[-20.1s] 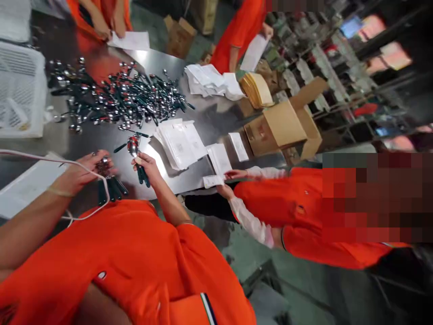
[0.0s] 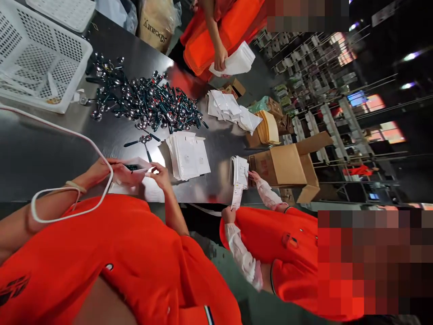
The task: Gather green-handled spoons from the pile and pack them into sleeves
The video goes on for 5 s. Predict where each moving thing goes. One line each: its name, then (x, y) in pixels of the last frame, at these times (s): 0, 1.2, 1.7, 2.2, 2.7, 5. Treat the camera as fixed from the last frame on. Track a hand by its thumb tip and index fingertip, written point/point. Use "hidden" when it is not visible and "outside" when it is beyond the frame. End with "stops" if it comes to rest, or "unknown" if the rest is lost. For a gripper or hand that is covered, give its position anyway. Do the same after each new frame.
left hand: (127, 165)/(127, 165) (128, 151)/(124, 149) (121, 152)/(119, 150) unknown
right hand: (146, 164)/(151, 169) (141, 158)/(143, 159) (148, 164)/(141, 165) (124, 163)/(131, 164) (131, 162)/(136, 169) (126, 188)/(133, 183)

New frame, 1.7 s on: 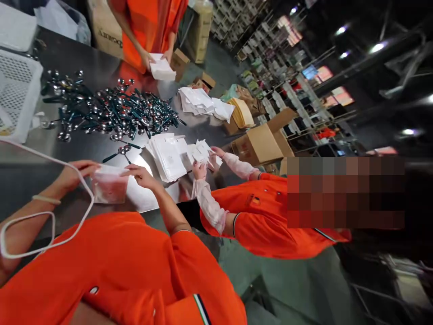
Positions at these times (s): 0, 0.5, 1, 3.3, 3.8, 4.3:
white packing sleeve: (110, 184) (112, 189) (119, 182) hidden hidden hidden
right hand: (133, 175)/(125, 178) (108, 180)/(114, 179) (112, 178)/(120, 183) (116, 205)/(122, 198) (136, 190)/(138, 181) (154, 175)/(164, 163)

